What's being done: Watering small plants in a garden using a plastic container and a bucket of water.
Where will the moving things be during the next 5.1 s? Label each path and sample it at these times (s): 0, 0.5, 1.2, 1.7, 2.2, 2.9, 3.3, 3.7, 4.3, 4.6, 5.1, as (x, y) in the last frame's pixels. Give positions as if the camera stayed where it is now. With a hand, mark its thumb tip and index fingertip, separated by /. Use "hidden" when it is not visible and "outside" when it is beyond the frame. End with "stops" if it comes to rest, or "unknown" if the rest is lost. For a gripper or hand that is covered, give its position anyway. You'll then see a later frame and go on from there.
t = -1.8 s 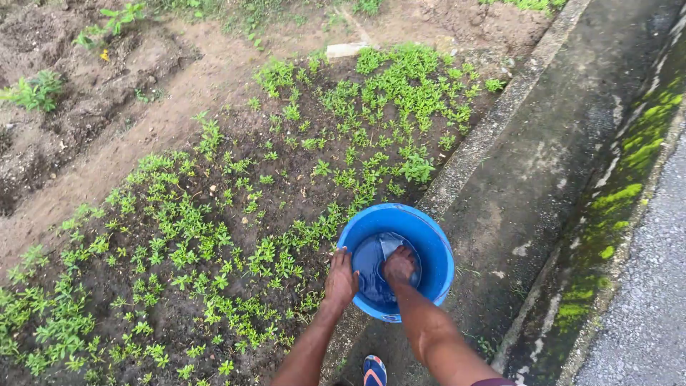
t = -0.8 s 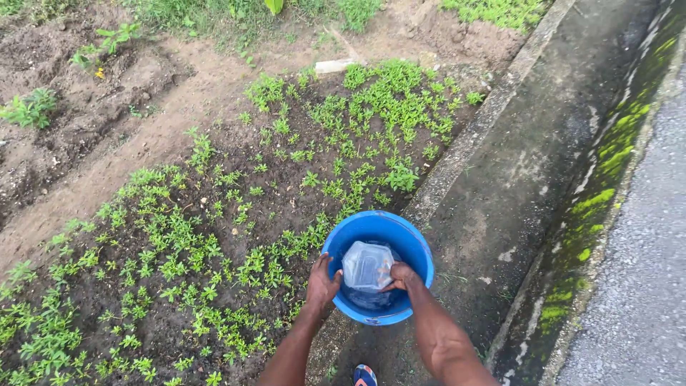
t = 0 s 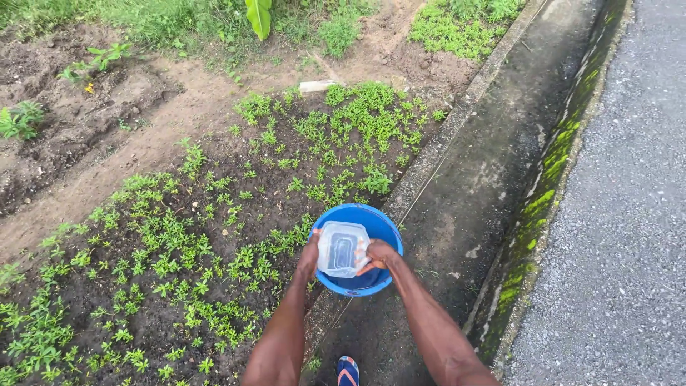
clear plastic container: (343, 250) (298, 256) (165, 316) outside outside outside outside outside outside outside outside
left hand: (316, 231)/(327, 235) (266, 247)/(282, 244) (121, 330)/(133, 317) outside outside outside outside outside outside outside outside
right hand: (364, 257)/(352, 244) (318, 257)/(305, 250) (182, 310)/(176, 309) outside outside outside outside outside outside outside outside

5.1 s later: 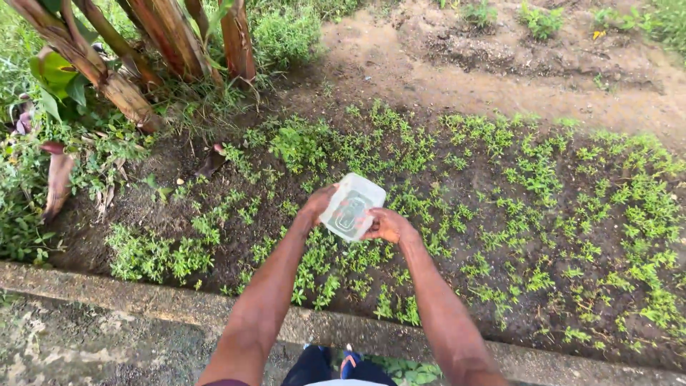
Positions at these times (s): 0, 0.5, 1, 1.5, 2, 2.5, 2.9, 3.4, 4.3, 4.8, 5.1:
clear plastic container: (353, 207) (364, 182) (394, 119) (401, 81) (387, 102) (368, 97) (361, 100) (353, 95) (416, 94) (403, 86) (406, 89)
left hand: (336, 187)/(346, 187) (353, 157)/(359, 163) (363, 109)/(362, 114) (380, 80)/(379, 76) (354, 87)/(356, 89) (338, 93)/(337, 93) (318, 105)/(316, 109) (323, 85)/(332, 100) (409, 75)/(401, 91) (389, 68)/(389, 82) (398, 67)/(394, 82)
right hand: (368, 210)/(362, 210) (371, 198)/(367, 185) (397, 135)/(399, 126) (403, 95)/(407, 93) (393, 113)/(394, 113) (373, 106)/(376, 105) (365, 107)/(371, 106) (360, 103)/(360, 102) (440, 100)/(432, 105) (441, 87)/(438, 94) (441, 106)/(436, 108)

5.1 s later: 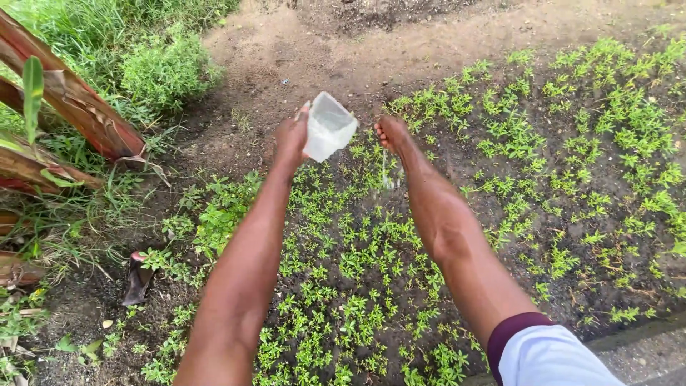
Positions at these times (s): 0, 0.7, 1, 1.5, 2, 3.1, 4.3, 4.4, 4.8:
clear plastic container: (328, 127) (328, 148) (335, 180) (352, 221) (291, 292) outside outside outside outside
left hand: (305, 105)/(309, 121) (294, 138)/(302, 149) (307, 169)/(312, 177) (323, 208)/(330, 214) (252, 291)/(265, 283) outside outside outside outside
right hand: (381, 122)/(376, 128) (380, 127)/(386, 137) (377, 173)/(378, 183) (375, 206)/(375, 210) (348, 261)/(346, 266) (313, 373)/(309, 381) outside outside outside

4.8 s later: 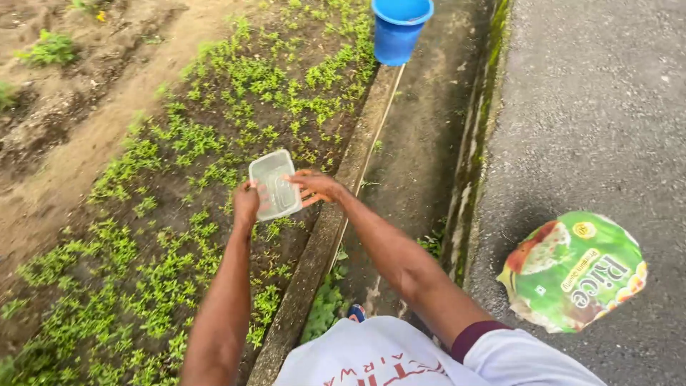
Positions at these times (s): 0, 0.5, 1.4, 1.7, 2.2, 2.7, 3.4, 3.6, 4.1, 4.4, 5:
clear plastic container: (275, 186) (345, 118) (410, 27) (416, 15) outside outside outside outside (446, 14) (445, 10) outside
left hand: (256, 180)/(260, 180) (328, 114)/(331, 114) (395, 24)/(394, 20) (402, 13)/(402, 11) outside outside outside outside outside stops
right hand: (285, 177)/(290, 179) (356, 113)/(363, 116) (422, 19)/(419, 30) (428, 4)/(426, 16) outside outside outside outside (440, 16)/(449, 13) (453, 5)/(448, 10) outside

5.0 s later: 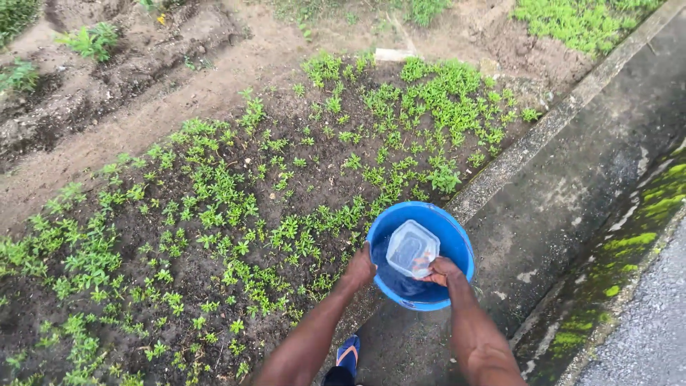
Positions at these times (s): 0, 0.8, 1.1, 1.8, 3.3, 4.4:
clear plastic container: (413, 250) (382, 263) (295, 297) (126, 334) (83, 164) (108, 156)
left hand: (375, 265)/(364, 240) (307, 297)/(301, 300) (247, 304)/(258, 304) (77, 344)/(113, 326) (46, 168)/(68, 167) (72, 157)/(97, 160)
right hand: (425, 269)/(416, 252) (401, 285)/(388, 263) (322, 313)/(307, 295) (150, 339)/(145, 327) (107, 124)/(114, 136) (106, 116)/(110, 146)

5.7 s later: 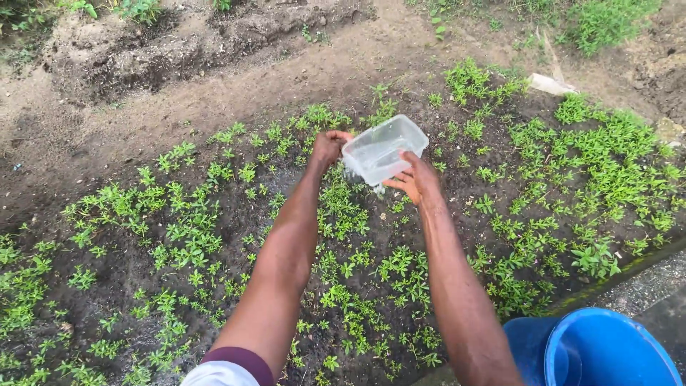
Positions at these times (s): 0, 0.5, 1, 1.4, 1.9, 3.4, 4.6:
clear plastic container: (385, 150) (342, 168) (303, 201) (237, 202) (143, 215) (348, 317) (553, 344)
left hand: (347, 139)/(351, 134) (310, 170)/(310, 172) (253, 204)/(263, 208) (220, 208)/(218, 212) (176, 209)/(175, 207) (313, 304)/(319, 299) (521, 343)/(523, 326)
right hand: (402, 154)/(404, 154) (345, 170)/(370, 162) (314, 196)/(319, 190) (225, 205)/(256, 190) (135, 242)/(173, 184) (358, 350)/(392, 310) (555, 342)/(573, 343)

